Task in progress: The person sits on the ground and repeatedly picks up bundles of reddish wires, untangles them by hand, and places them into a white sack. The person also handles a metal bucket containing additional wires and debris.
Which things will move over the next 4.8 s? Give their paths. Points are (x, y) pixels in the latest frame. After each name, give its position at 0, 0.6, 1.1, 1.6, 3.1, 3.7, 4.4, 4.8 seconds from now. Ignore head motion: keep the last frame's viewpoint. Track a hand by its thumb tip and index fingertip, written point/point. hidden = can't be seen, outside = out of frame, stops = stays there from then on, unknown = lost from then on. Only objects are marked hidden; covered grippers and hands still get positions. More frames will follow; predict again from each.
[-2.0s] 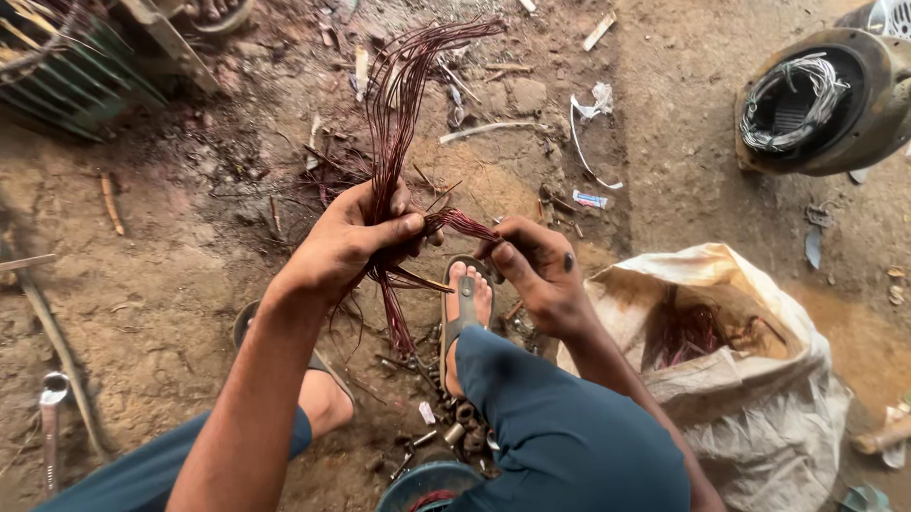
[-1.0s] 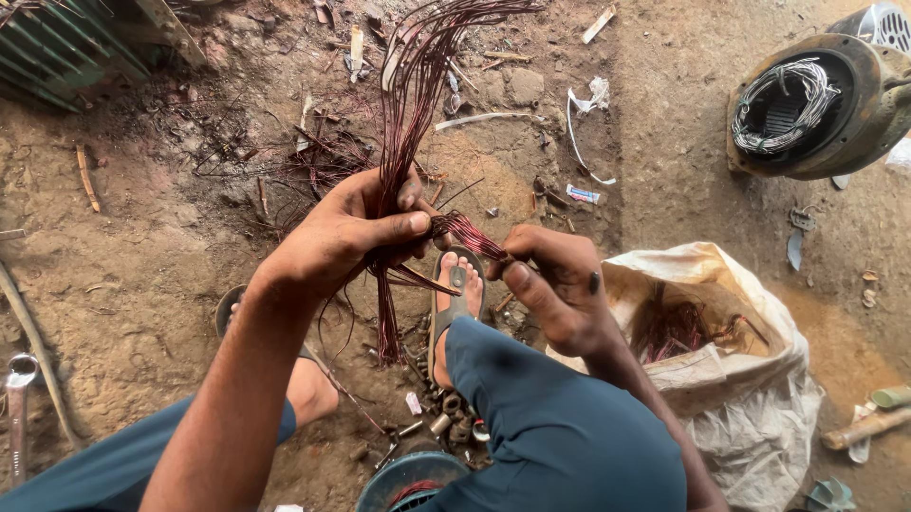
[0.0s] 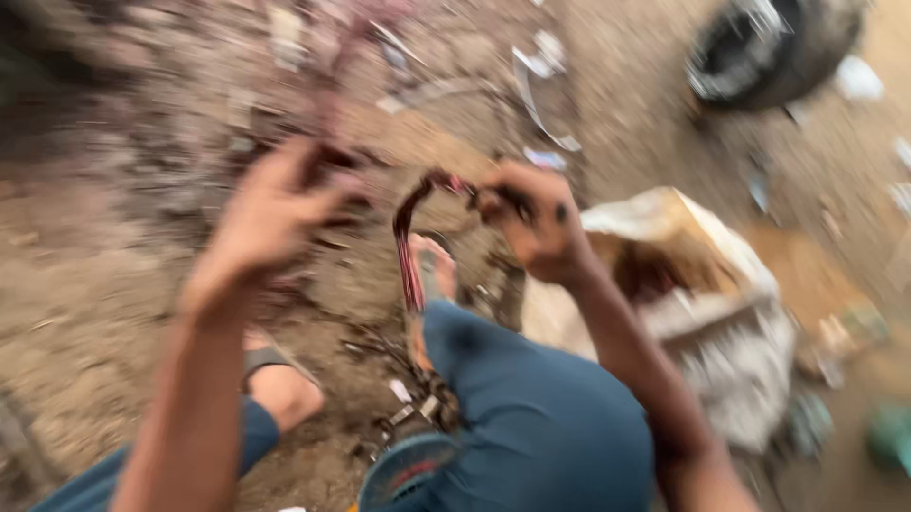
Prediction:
short bent bundle of reddish wire: (421, 192) (650, 287) hidden hidden hidden hidden hidden hidden
long bundle of reddish wire: (325, 131) (364, 167) (472, 224) (484, 219) hidden (345, 141) (431, 78) (553, 148)
tangled clump of reddish wire: (273, 163) (273, 163) (273, 163) (273, 163) (273, 163) (250, 172) (285, 171) (399, 185)
left hand: (351, 178)/(352, 167) (380, 203)/(391, 178) (433, 244)/(453, 232) (445, 242)/(494, 188) (302, 231)/(272, 150) (275, 214)/(281, 184) (293, 163)/(295, 163) (385, 191)/(395, 178)
right hand: (491, 199)/(486, 195) (654, 266)/(666, 246) (478, 241)/(454, 184) (489, 228)/(486, 214) (325, 162)/(320, 101) (338, 152)/(331, 141) (429, 107)/(417, 92) (538, 175)/(536, 153)

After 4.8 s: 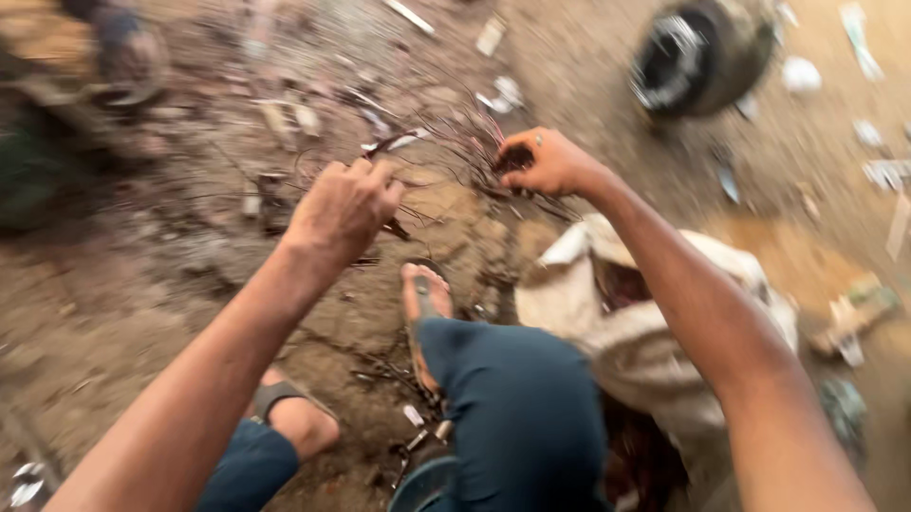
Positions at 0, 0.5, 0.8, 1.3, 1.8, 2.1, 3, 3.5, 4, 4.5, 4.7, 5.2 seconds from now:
long bundle of reddish wire: (512, 159) (593, 201) (632, 266) (643, 306) hidden hidden hidden hidden hidden hidden hidden hidden
tangled clump of reddish wire: (377, 199) (418, 214) (362, 225) (315, 238) (320, 226) (311, 246) (358, 256) (336, 223) (307, 231) (301, 229) (294, 221) (243, 221)
left hand: (369, 211)/(376, 199) (412, 203)/(425, 194) (354, 212)/(358, 204) (285, 237)/(294, 219) (300, 223)/(309, 206) (294, 238)/(288, 215) (299, 241)/(244, 190) (306, 250)/(270, 262) (309, 218)/(298, 220) (292, 203)/(298, 207) (282, 200)/(289, 209) (222, 207)/(235, 211)
right hand: (504, 184)/(499, 166) (577, 216)/(575, 203) (623, 276)/(621, 263) (646, 324)/(653, 299) (377, 233)/(374, 167) (351, 225)/(364, 201) (365, 227)/(374, 227) (376, 183)/(381, 186) (367, 226)/(365, 217) (344, 251)/(335, 244) (341, 243)/(346, 246) (418, 168)/(422, 172)

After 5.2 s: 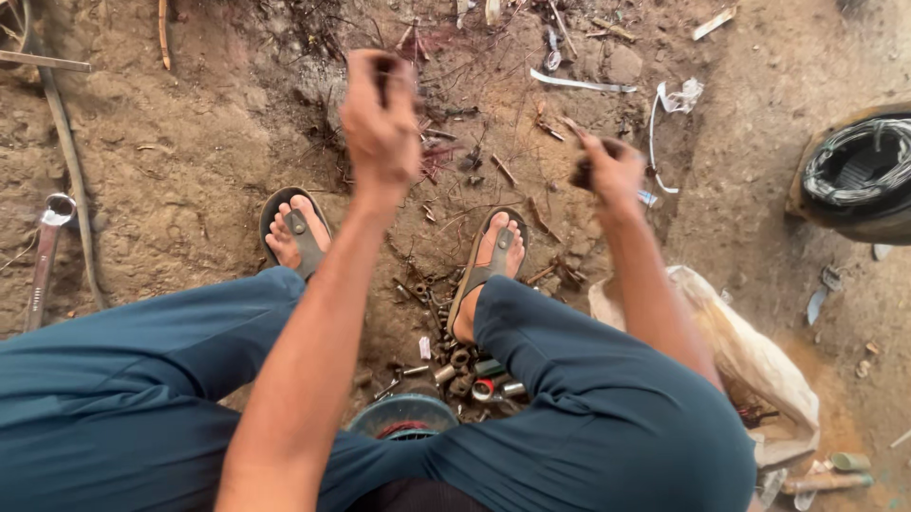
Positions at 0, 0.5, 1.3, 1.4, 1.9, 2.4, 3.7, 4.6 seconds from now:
tangled clump of reddish wire: (406, 92) (369, 157) (381, 140) (381, 141) (485, 132) (627, 144) (543, 192) (700, 384)
left hand: (400, 67)/(405, 77) (358, 156)/(353, 157) (367, 140)/(349, 110) (361, 139)/(351, 119) (498, 119)/(495, 109) (610, 171)/(623, 141) (499, 188)/(504, 181) (528, 194)/(532, 140)
right hand: (585, 134)/(583, 139) (503, 192)/(523, 158) (516, 177)/(518, 166) (508, 180)/(510, 170) (464, 211)/(514, 68) (552, 194)/(659, 128) (532, 232)/(539, 185) (701, 384)/(718, 386)

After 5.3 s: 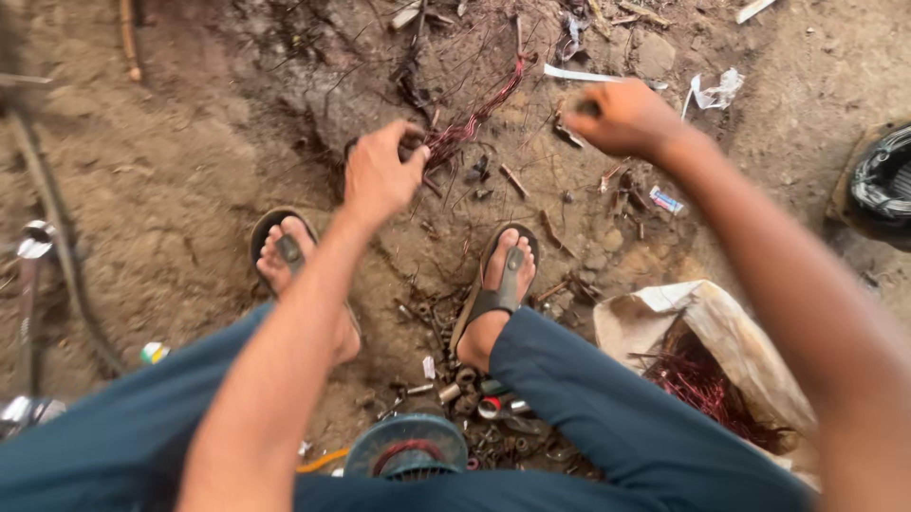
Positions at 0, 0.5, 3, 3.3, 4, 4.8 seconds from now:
wavy bundle of reddish wire: (463, 128) (492, 160) hidden hidden hidden (558, 283)
left hand: (425, 149)/(417, 132) (453, 195)/(447, 180) unknown
right hand: (559, 121)/(582, 118) (524, 91)/(537, 104) unknown

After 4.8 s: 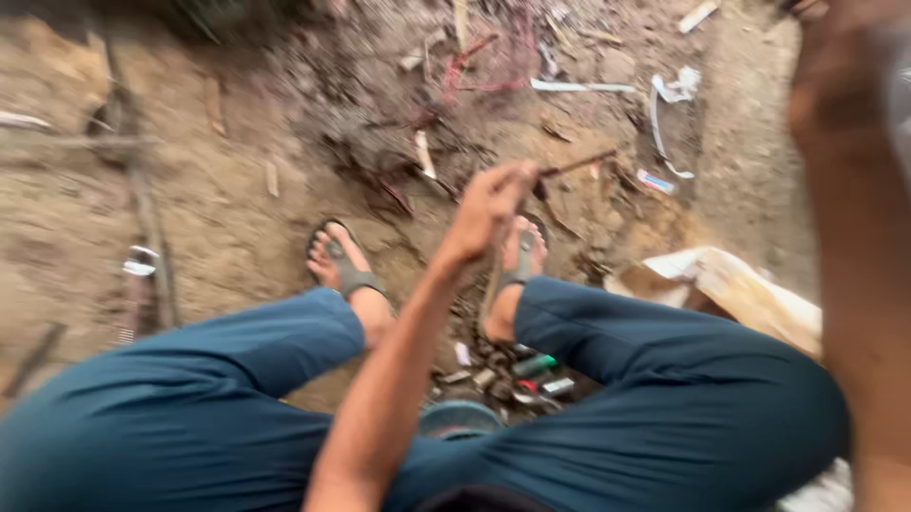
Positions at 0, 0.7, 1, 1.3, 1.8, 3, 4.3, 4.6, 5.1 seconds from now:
wavy bundle of reddish wire: (538, 178) (533, 161) (536, 155) (568, 145) (594, 127) (423, 169) (715, 313) hidden hidden
looped bundle of dark reddish wire: (373, 174) (373, 174) (373, 174) (373, 174) (373, 174) (373, 174) (373, 174) (401, 167) (391, 171)
loose bundle of reddish wire: (477, 60) (477, 60) (477, 60) (477, 60) (477, 60) (477, 60) (477, 60) (477, 60) (451, 16)
left hand: (528, 165)/(537, 194) (507, 145)/(495, 155) (513, 143)/(508, 153) (509, 140)/(514, 158) (525, 127)/(543, 163) (352, 83)/(385, 103) (444, 114)/(432, 117) (409, 144)/(392, 125) (389, 165)/(384, 152)
right hand: (698, 49)/(699, 49) (538, 153)/(548, 159) (545, 143)/(547, 150) (548, 146)/(559, 168) (557, 131)/(549, 151) (610, 126)/(614, 106) (688, 267)/(693, 258) (591, 137)/(592, 123) (445, 109)/(417, 91)

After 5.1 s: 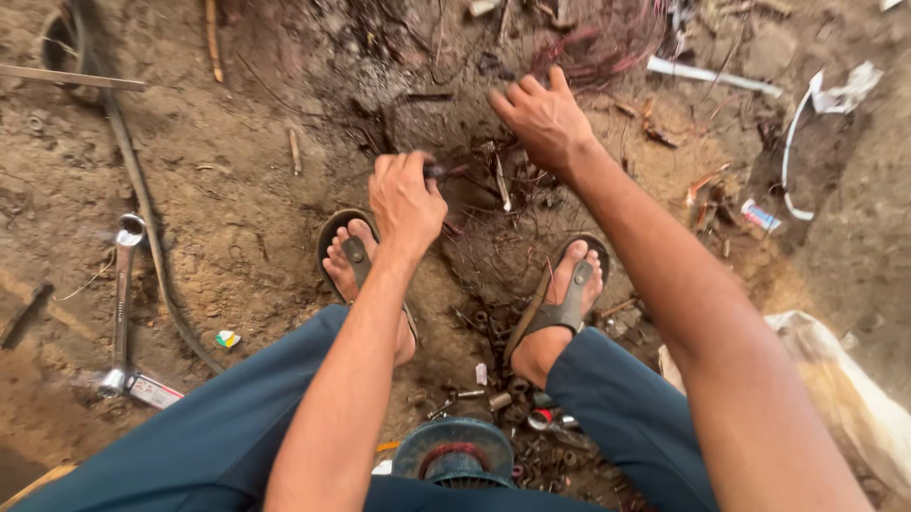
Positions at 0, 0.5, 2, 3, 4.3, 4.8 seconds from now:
looped bundle of dark reddish wire: (431, 171) (459, 172) (470, 163) (591, 161) (534, 191) (530, 195)
loose bundle of reddish wire: (576, 60) (675, 162) (741, 243) (711, 199) (668, 239) (660, 247)
left hand: (431, 180)/(427, 161) (473, 220)/(454, 197) (498, 248)/(447, 199) (668, 207)/(662, 194) (564, 272)/(533, 241) (563, 259)/(539, 267)
right hand: (519, 124)/(485, 90) (672, 213)/(687, 161) (711, 305)/(740, 292) (691, 263)/(714, 256) (636, 308)/(677, 289) (626, 302)/(664, 295)

